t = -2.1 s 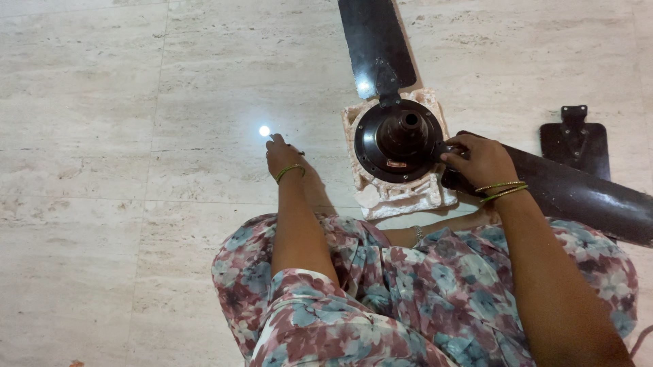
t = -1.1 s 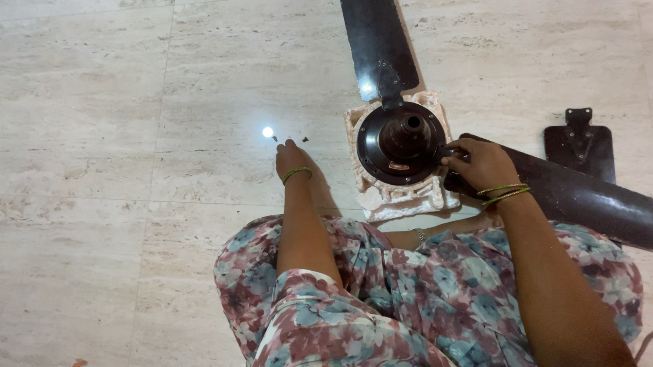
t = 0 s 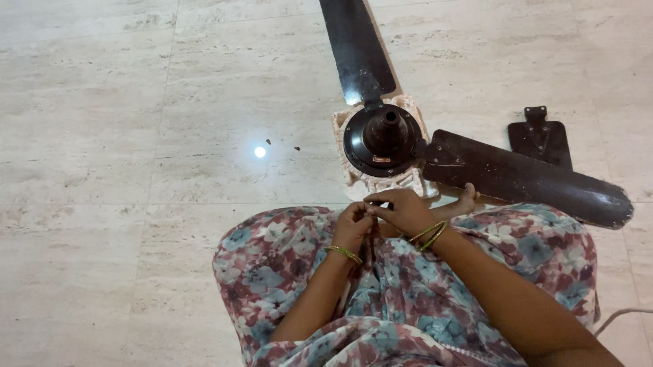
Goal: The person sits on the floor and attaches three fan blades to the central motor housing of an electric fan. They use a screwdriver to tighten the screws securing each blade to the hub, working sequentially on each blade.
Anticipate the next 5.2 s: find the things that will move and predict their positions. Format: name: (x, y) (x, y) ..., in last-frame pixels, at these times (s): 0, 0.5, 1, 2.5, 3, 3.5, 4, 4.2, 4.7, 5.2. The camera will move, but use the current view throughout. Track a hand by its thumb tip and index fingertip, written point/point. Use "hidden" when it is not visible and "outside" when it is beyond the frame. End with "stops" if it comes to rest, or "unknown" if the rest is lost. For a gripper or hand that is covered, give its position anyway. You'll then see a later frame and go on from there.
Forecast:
small metal screw: (366, 208) (371, 195) (376, 190) (403, 149) (402, 149) (404, 152) (408, 149) stops
left hand: (372, 217)/(372, 211) (370, 196)/(370, 191) (372, 194)/(374, 186) (382, 199)/(383, 196) stops
right hand: (370, 208)/(369, 198) (375, 195)/(373, 183) (375, 186)/(376, 180) (404, 154)/(403, 154) (403, 152)/(403, 146) (405, 157)/(406, 150) (410, 153)/(409, 147) stops

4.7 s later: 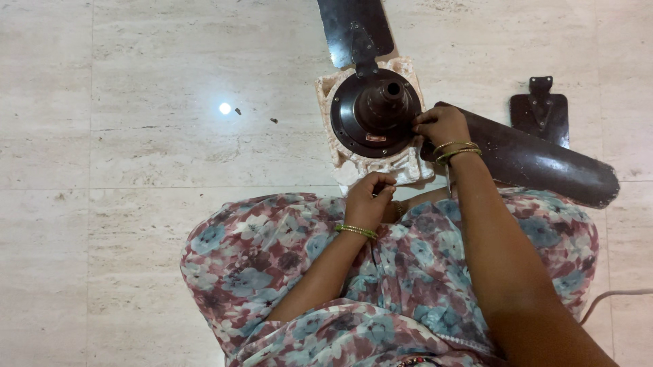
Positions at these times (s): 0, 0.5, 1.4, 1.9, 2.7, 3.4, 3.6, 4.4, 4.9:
right hand: (417, 130)/(416, 124) (417, 126)/(418, 122) (414, 126)/(420, 120) (414, 127)/(420, 129) (412, 128)/(420, 126) (409, 129)/(418, 131) (409, 129)/(423, 131) (409, 132)/(425, 136) (407, 130)/(422, 137)

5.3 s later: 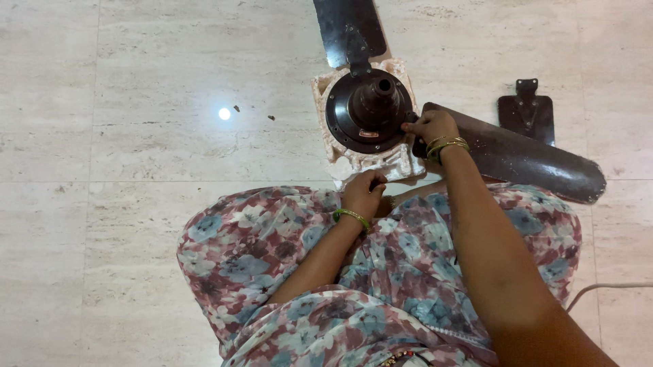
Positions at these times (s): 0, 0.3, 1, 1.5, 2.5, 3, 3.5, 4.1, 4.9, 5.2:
dark-handled screwdriver: hidden hidden (437, 157) (414, 156) (437, 115) (434, 116) (436, 114) (437, 108) stops
left hand: (383, 185)/(382, 179) (382, 184)/(381, 179) (396, 180)/(393, 174) (399, 179)/(396, 177) (404, 186)/(396, 178) stops
right hand: (400, 129)/(417, 135) (401, 127)/(416, 133) (455, 88)/(439, 111) (409, 161)/(407, 142) (430, 117)/(436, 106) (427, 120)/(430, 109) (430, 118)/(434, 107) (432, 102)/(443, 91) (432, 105)/(444, 88) (425, 106)/(445, 92)

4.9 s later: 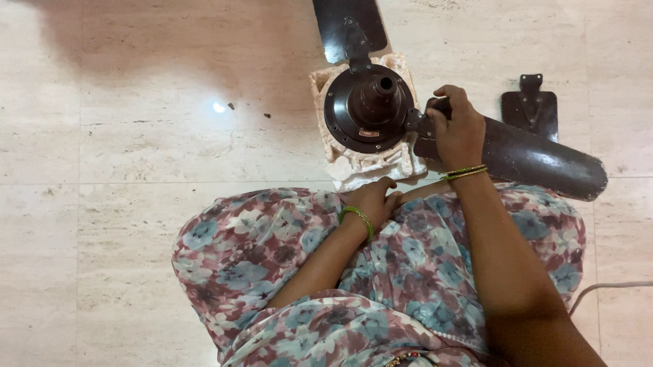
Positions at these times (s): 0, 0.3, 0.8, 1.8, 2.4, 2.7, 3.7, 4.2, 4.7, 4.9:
right hand: (428, 109)/(441, 91) (421, 109)/(442, 95) (434, 108)/(448, 92) (430, 110)/(439, 98) (423, 110)/(433, 85) (418, 110)/(426, 91) stops

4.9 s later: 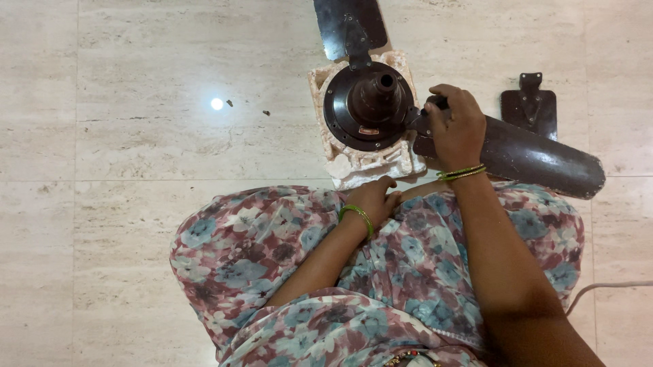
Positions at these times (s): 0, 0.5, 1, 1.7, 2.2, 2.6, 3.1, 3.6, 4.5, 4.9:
right hand: (429, 105)/(435, 89) (433, 105)/(435, 89) (425, 103)/(449, 96) (422, 112)/(436, 91) (431, 108)/(448, 93) (428, 108)/(443, 93) (424, 108)/(441, 94) (422, 106)/(438, 89) (430, 101)/(436, 80) (426, 103)/(432, 78)

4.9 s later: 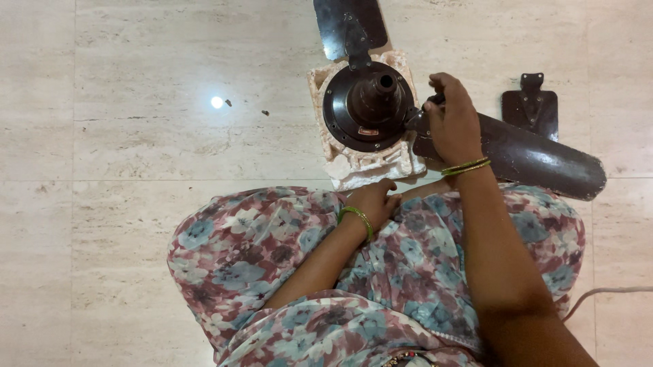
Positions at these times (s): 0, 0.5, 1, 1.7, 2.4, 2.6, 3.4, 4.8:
dark-handled screwdriver: (432, 103) (434, 104) (427, 103) (444, 106) (438, 107) (437, 107) stops
left hand: (399, 197)/(392, 187) (379, 189)/(383, 178) (381, 188)/(391, 182) stops
right hand: (426, 103)/(433, 78) (430, 105)/(436, 79) (424, 109)/(425, 87) (439, 100)/(446, 91) (433, 110)/(439, 94) (432, 111)/(436, 95) (430, 106)/(429, 82) (427, 104)/(430, 87)

